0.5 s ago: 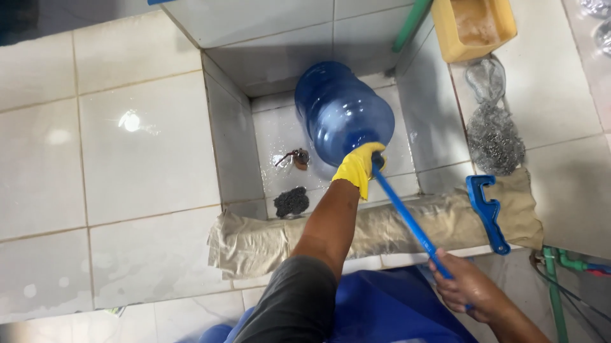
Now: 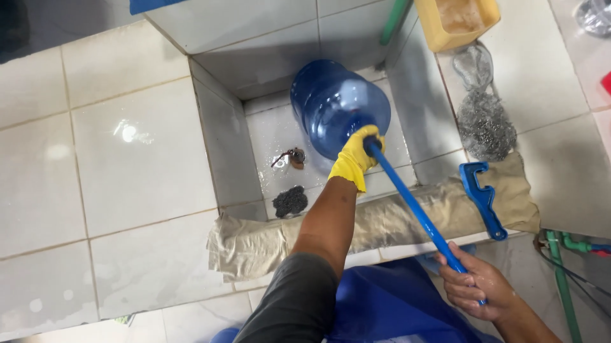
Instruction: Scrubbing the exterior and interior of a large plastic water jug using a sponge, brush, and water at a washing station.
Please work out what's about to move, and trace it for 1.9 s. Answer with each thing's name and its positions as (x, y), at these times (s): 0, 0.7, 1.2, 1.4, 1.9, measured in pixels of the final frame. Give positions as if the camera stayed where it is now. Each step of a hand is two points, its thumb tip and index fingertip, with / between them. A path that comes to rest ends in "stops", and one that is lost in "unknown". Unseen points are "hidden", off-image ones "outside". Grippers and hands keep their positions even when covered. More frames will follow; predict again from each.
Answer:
large blue plastic water jug: (340, 109) (343, 107) (346, 122) (345, 117) (336, 116)
long blue-handled bottle brush: (414, 207) (410, 202) (430, 183) (442, 181) (453, 50)
left hand: (377, 131)/(374, 137) (379, 121)/(380, 129) (390, 114)/(396, 120) (384, 111)/(389, 117) (342, 137)/(331, 143)
right hand: (445, 246)/(434, 268) (445, 252)/(440, 271) (438, 216)/(448, 219) (453, 227)/(462, 235) (444, 72)/(442, 68)

